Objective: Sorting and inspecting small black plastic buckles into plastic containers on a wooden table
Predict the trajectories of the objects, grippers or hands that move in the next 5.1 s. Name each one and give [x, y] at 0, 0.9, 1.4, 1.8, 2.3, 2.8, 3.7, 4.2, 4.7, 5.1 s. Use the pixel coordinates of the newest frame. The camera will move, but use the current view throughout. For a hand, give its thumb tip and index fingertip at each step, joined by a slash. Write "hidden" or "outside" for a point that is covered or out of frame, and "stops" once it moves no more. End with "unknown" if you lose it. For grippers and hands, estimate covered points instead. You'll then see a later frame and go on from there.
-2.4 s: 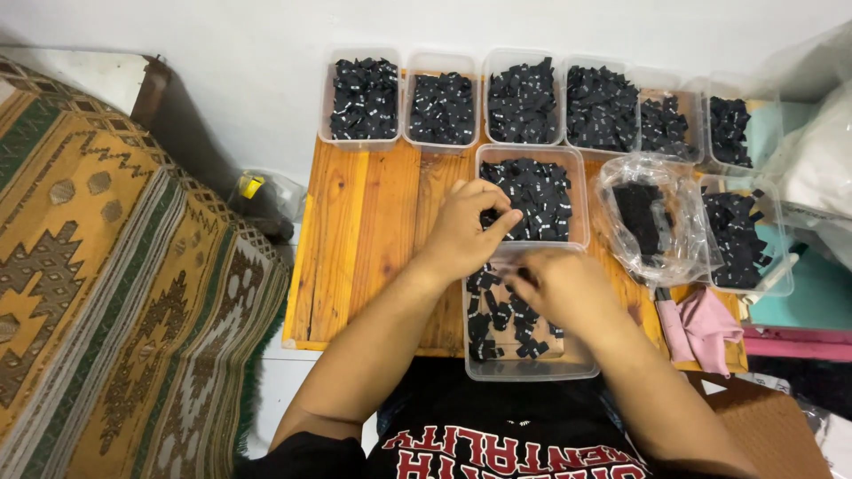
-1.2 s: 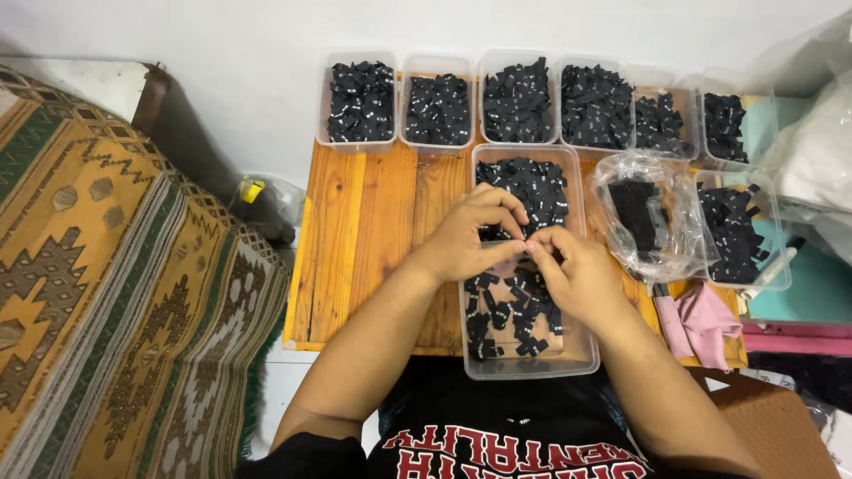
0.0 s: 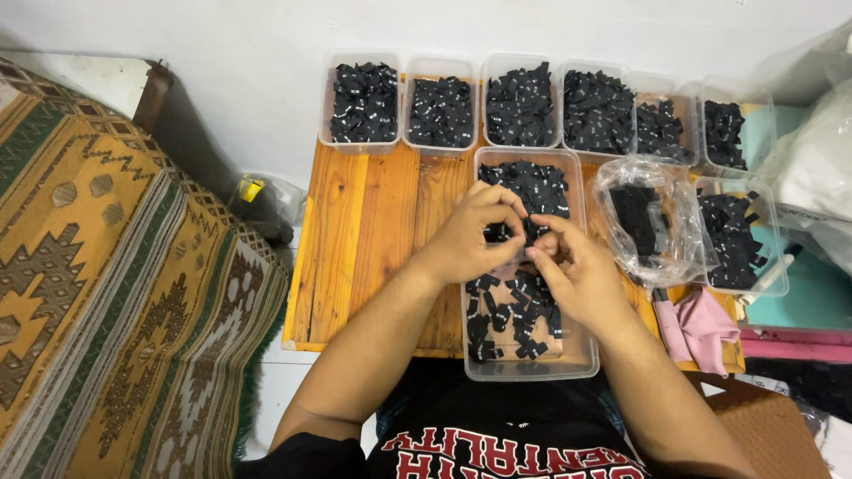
bunch of small black buckles: hidden [540, 279] [532, 278] [536, 273] [543, 270] [540, 262] stops
left hand: [524, 241]/[519, 237] [512, 212]/[510, 211] [511, 212]/[512, 212] [531, 263]/[526, 254] [518, 225]/[518, 219] [529, 255]/[524, 256] [516, 231]/[518, 221] [530, 250]/[528, 247] [524, 240]/[525, 241] [528, 247]/[529, 239]
right hand: [532, 251]/[532, 221] [546, 307]/[542, 281] [530, 306]/[527, 283] [536, 280]/[532, 267] [535, 268]/[532, 257] [539, 262]/[538, 245] stops

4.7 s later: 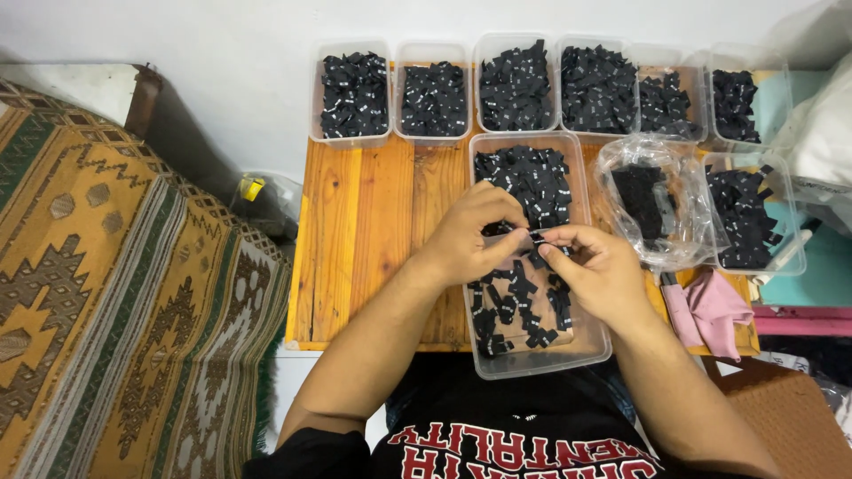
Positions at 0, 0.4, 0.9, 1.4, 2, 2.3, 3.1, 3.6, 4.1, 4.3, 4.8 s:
left hand: [524, 230]/[525, 231] [529, 238]/[530, 228] [525, 227]/[525, 229] [533, 243]/[528, 236] [525, 231]/[525, 222] [531, 254]/[527, 254] [519, 221]/[522, 218] [534, 250]/[526, 247] [530, 248]/[523, 244] [523, 234]/[517, 233] [533, 255]/[529, 251]
right hand: [544, 251]/[543, 236] [547, 249]/[546, 230] [545, 251]/[543, 234] [545, 249]/[556, 228] [550, 247]/[564, 231] [552, 246]/[567, 231] [546, 253]/[556, 222] stops

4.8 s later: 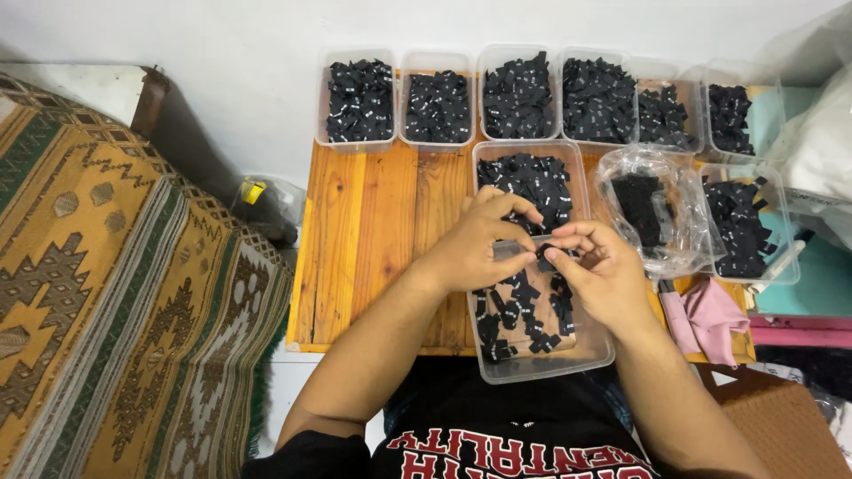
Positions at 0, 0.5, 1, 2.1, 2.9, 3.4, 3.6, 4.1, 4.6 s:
left hand: [535, 260]/[531, 256] [522, 230]/[525, 217] [536, 260]/[528, 259] [533, 250]/[525, 248] [528, 231]/[523, 233] [527, 226]/[523, 230] [527, 226]/[524, 231] [532, 243]/[528, 234] [530, 237]/[527, 229]
right hand: [551, 251]/[561, 228] [551, 250]/[559, 227] [544, 254]/[550, 230] [552, 251]/[552, 237] [551, 253]/[553, 239] [549, 257]/[549, 244] [549, 259]/[548, 247] [549, 260]/[546, 245] [543, 257]/[543, 238]

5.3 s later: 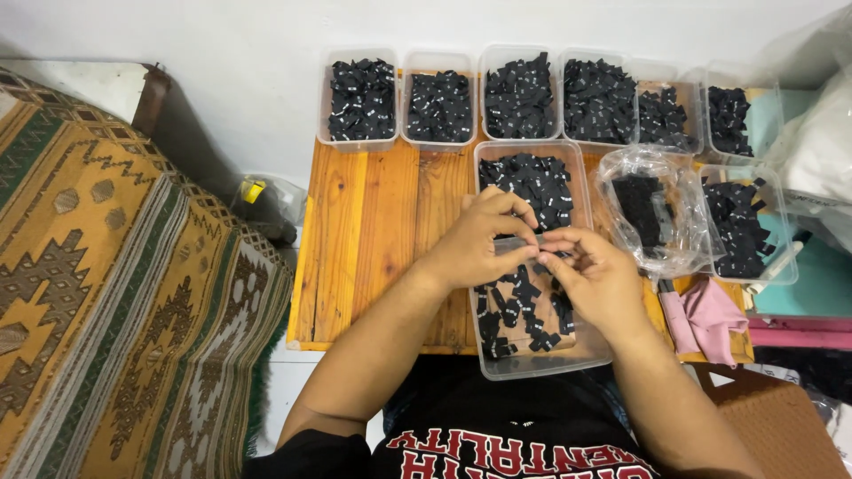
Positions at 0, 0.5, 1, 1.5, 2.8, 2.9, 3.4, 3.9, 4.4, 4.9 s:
left hand: [540, 255]/[533, 252] [535, 254]/[527, 252] [530, 245]/[521, 243] [528, 242]/[524, 241] [531, 232]/[527, 217] [538, 247]/[524, 243] [540, 266]/[526, 258] [532, 232]/[530, 221] [539, 255]/[532, 252] [536, 258]/[534, 248]
right hand: [541, 257]/[546, 234] [535, 261]/[540, 235] [541, 257]/[543, 234] [543, 257]/[547, 234] [549, 258]/[559, 211] [552, 256]/[562, 210] [550, 252]/[558, 208] [548, 254]/[561, 207] [541, 263]/[576, 193] [542, 262]/[603, 187]

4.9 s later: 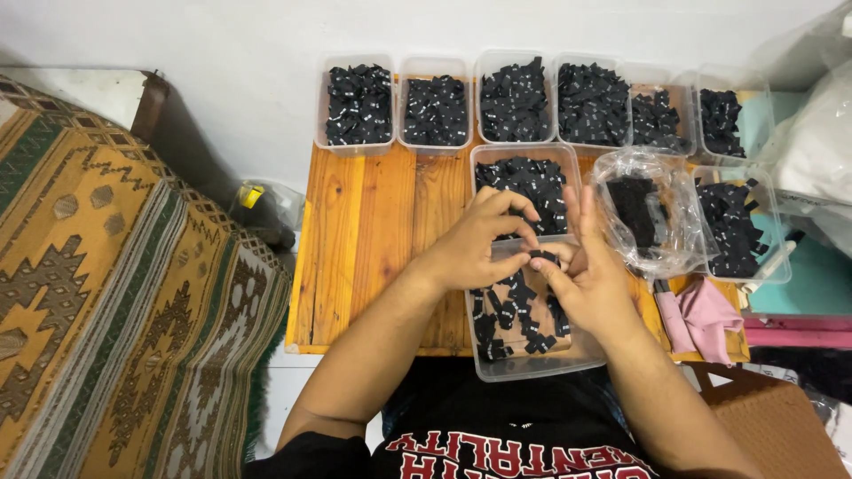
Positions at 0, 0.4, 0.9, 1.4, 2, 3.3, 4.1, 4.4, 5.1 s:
bunch of small black buckles: hidden hidden hidden hidden [494, 303] [486, 310] [487, 292] [485, 288] [480, 294]
left hand: [532, 259]/[530, 249] [533, 258]/[524, 254] [519, 219]/[521, 213] [530, 263]/[535, 259] [514, 226]/[515, 223] [503, 216]/[514, 205] stops
right hand: [539, 263]/[597, 188] [538, 264]/[611, 191] [537, 263]/[592, 191] [536, 266]/[604, 189] [553, 249]/[597, 194] [501, 359]/[482, 304] [504, 334]/[502, 316] [492, 298]/[491, 266] [483, 299]/[485, 297]

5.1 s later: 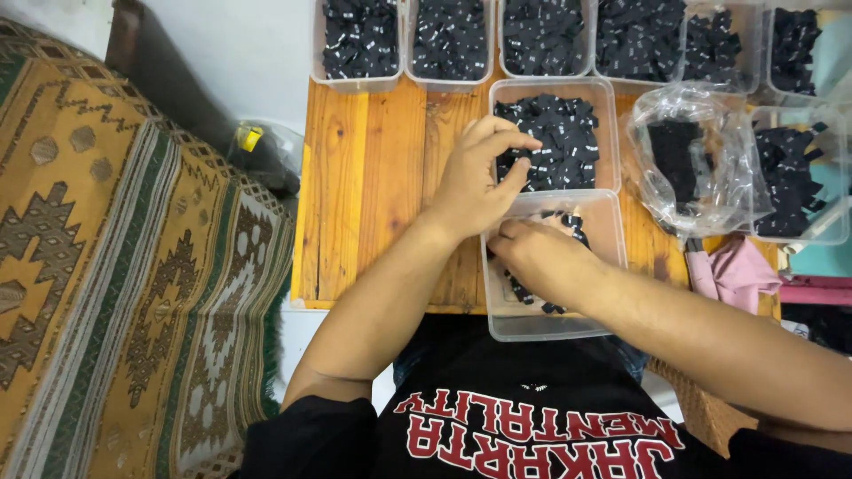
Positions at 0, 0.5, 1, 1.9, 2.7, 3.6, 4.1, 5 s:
bunch of small black buckles: [497, 249] [561, 208] [574, 202] [574, 210] [587, 204] [580, 202] stops
left hand: [528, 160]/[540, 145] [547, 183]/[558, 174] [563, 193]/[560, 192] [546, 176]/[544, 174] [556, 175]/[567, 164] [565, 191]/[562, 192] [553, 180]/[551, 179] [558, 190]/[552, 189]
right hand: [499, 254]/[501, 251] [558, 220]/[559, 212] [563, 216]/[565, 210] [566, 217]/[568, 208] [583, 213]/[581, 203] [568, 214]/[564, 203] stops

